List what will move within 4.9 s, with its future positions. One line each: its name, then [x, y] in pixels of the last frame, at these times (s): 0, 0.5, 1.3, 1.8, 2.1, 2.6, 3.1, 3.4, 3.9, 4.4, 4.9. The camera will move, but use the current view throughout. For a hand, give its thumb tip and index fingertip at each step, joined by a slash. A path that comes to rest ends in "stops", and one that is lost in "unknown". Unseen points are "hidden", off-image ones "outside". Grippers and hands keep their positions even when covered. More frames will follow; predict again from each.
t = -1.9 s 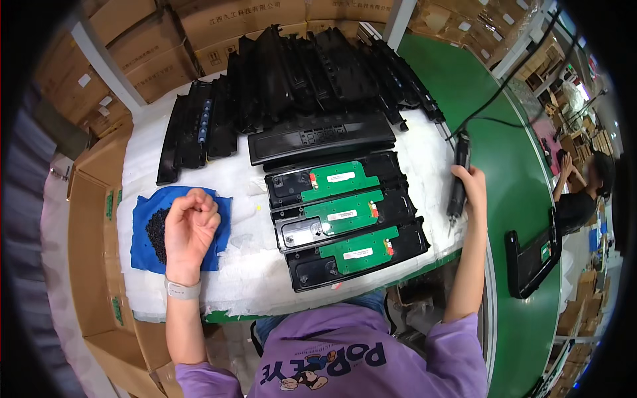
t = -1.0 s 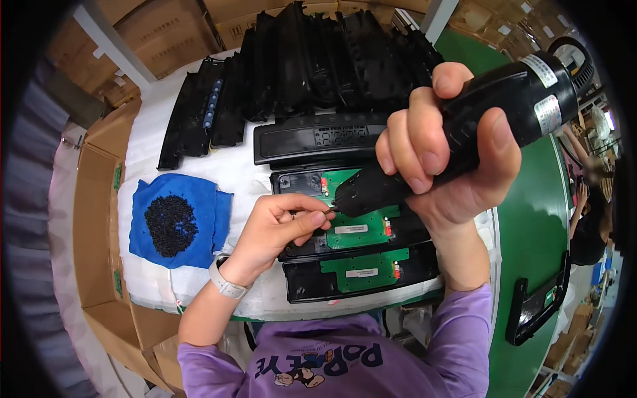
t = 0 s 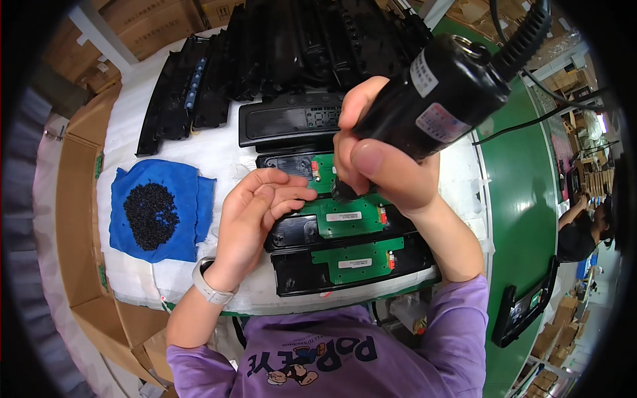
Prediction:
black corded electric screwdriver: [413, 114] [393, 126] [465, 156] [457, 155] [461, 128] [419, 145] [406, 161] [485, 143] [464, 135] [448, 101] [409, 100]
left hand: [271, 182]/[288, 176] [280, 183]/[291, 192] [302, 208]/[306, 207] [299, 196]/[309, 216] [265, 175]/[286, 181] [258, 165]/[276, 171] [276, 176]/[283, 177] [291, 188]/[291, 188] [305, 202]/[304, 212] [278, 174]/[290, 184] [253, 155]/[269, 155]
right hand: [351, 149]/[351, 114] [323, 178]/[331, 149] [537, 164]/[474, 106] [514, 142]/[462, 94] [448, 150]/[403, 105] [353, 198]/[345, 141] [336, 216]/[343, 170] [554, 159]/[501, 104] [532, 137]/[468, 91] [460, 76]/[409, 64] [345, 126]/[353, 103]

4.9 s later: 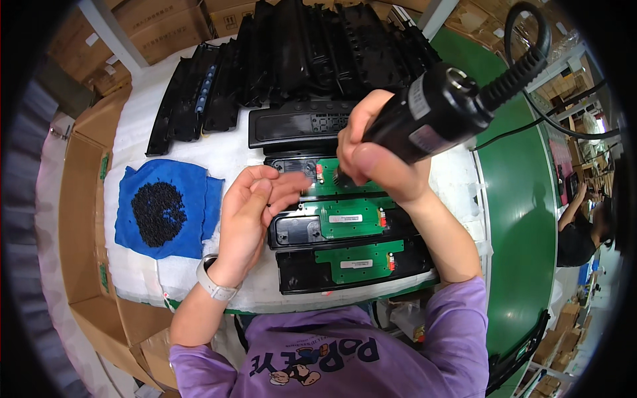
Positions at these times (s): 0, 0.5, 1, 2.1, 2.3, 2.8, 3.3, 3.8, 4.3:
black corded electric screwdriver: [408, 127] [422, 123] [453, 140] [401, 93] [392, 93] [370, 99] [452, 140] [445, 148] [436, 146]
left hand: [266, 173]/[281, 174] [290, 187]/[293, 186] [307, 203]/[308, 203] [270, 177]/[285, 172] [269, 174]/[285, 174] [283, 185]/[286, 186] [289, 187]/[302, 198] [295, 192]/[309, 198] [297, 196]/[309, 195]
right hand: [349, 152]/[358, 130] [385, 146]/[371, 121] [504, 120]/[453, 91] [363, 92]/[356, 83] [344, 100]/[343, 89] [315, 124]/[329, 115] [497, 129]/[444, 96] [490, 135]/[439, 99] [483, 118]/[430, 97]

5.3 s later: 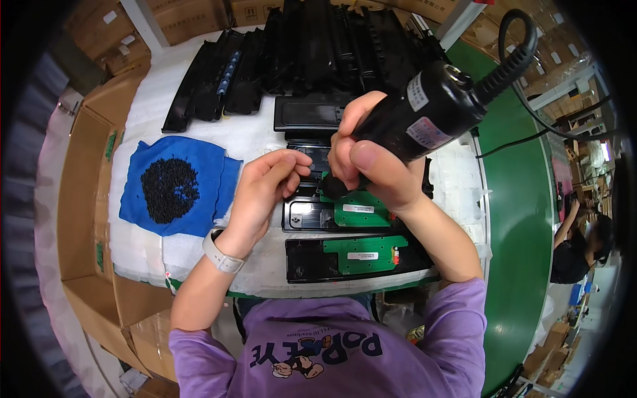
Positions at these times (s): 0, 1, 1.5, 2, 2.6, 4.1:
black corded electric screwdriver: [400, 127] [463, 131] [461, 141] [439, 129] [404, 126] [485, 145]
left hand: [290, 158]/[307, 162] [317, 179]/[316, 181] [325, 190]/[328, 196] [330, 206]/[331, 215] [276, 151]/[287, 149] [323, 184]/[324, 190]
right hand: [349, 149]/[347, 123] [521, 135]/[465, 91] [514, 138]/[464, 102] [475, 91]/[441, 83] [350, 151]/[353, 123] [542, 159]/[487, 107]

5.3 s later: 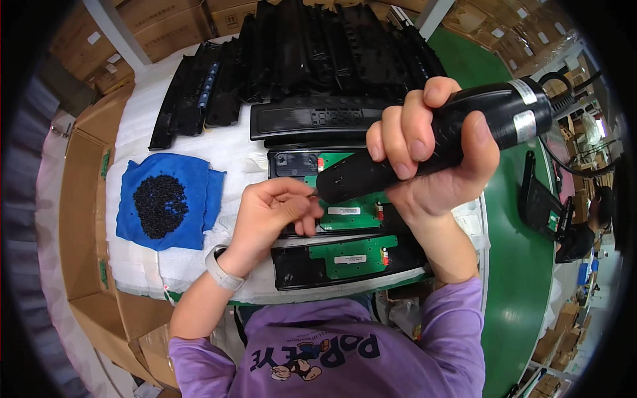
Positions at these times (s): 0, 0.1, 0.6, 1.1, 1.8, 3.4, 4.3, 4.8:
black corded electric screwdriver: [438, 139] [433, 136] [415, 143] [406, 158] [444, 163] [394, 198] [468, 166] [454, 170]
left hand: [305, 194]/[313, 199] [300, 186]/[308, 185] [274, 167]/[288, 166] [293, 176]/[293, 173] [318, 211]/[317, 214] [286, 179]/[299, 182] [313, 198]/[313, 198] [320, 206]/[315, 210]
right hand: [476, 116]/[433, 87] [456, 114]/[410, 100] [369, 165]/[367, 140] [348, 190]/[355, 162] [504, 144]/[461, 119] [322, 237]/[338, 214] [526, 161]/[484, 126] [513, 160]/[472, 125]

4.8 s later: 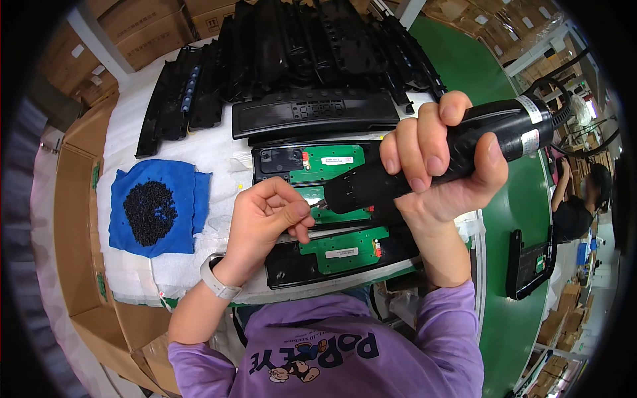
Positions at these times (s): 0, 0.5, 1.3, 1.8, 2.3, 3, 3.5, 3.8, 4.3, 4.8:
black corded electric screwdriver: [440, 154] [441, 156] [397, 75] [365, 76] [468, 101] [447, 100] [434, 91] [417, 85] [449, 98] [460, 123]
left hand: [307, 202]/[302, 207] [303, 202]/[302, 209] [146, 211]/[139, 211] [158, 179]/[165, 175] [298, 156]/[311, 162] [293, 161]/[306, 164] [273, 155]/[285, 159] [282, 162]/[293, 171] [310, 179]/[311, 184] [332, 191]/[328, 190]
right hand: [502, 140]/[455, 107] [491, 142]/[447, 110] [358, 74]/[353, 72] [325, 96]/[335, 95] [493, 96]/[449, 57] [449, 81]/[414, 63] [404, 81]/[398, 75] [385, 83]/[386, 85] [430, 87]/[409, 77] [486, 100]/[455, 81]

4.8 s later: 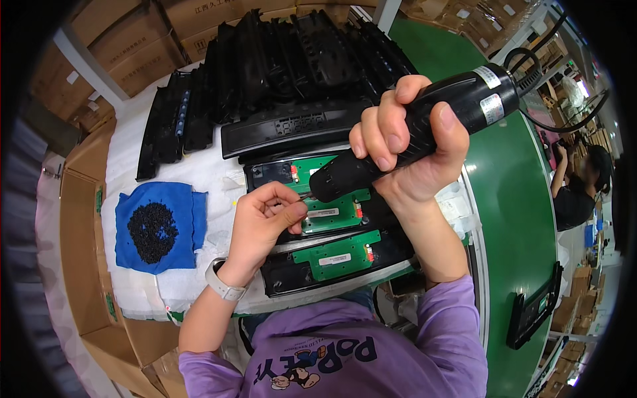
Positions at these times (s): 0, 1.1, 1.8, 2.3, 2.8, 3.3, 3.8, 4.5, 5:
black corded electric screwdriver: [418, 131] [403, 108] [426, 119] [423, 130] [426, 135] [432, 135] [413, 154] [454, 147] [448, 151]
left hand: [305, 205]/[301, 204] [270, 180]/[283, 179] [300, 197]/[302, 191] [319, 209]/[319, 205] [319, 211]/[320, 204] [280, 183]/[289, 180] [287, 184]/[298, 194] [325, 209]/[327, 214] [328, 213]/[331, 205]
right hand: [447, 103]/[410, 88] [362, 120]/[362, 111] [414, 115]/[393, 102] [444, 104]/[414, 100] [447, 105]/[421, 98] [397, 149]/[394, 132] [358, 175]/[369, 158] [493, 135]/[457, 113] [484, 139]/[446, 118]

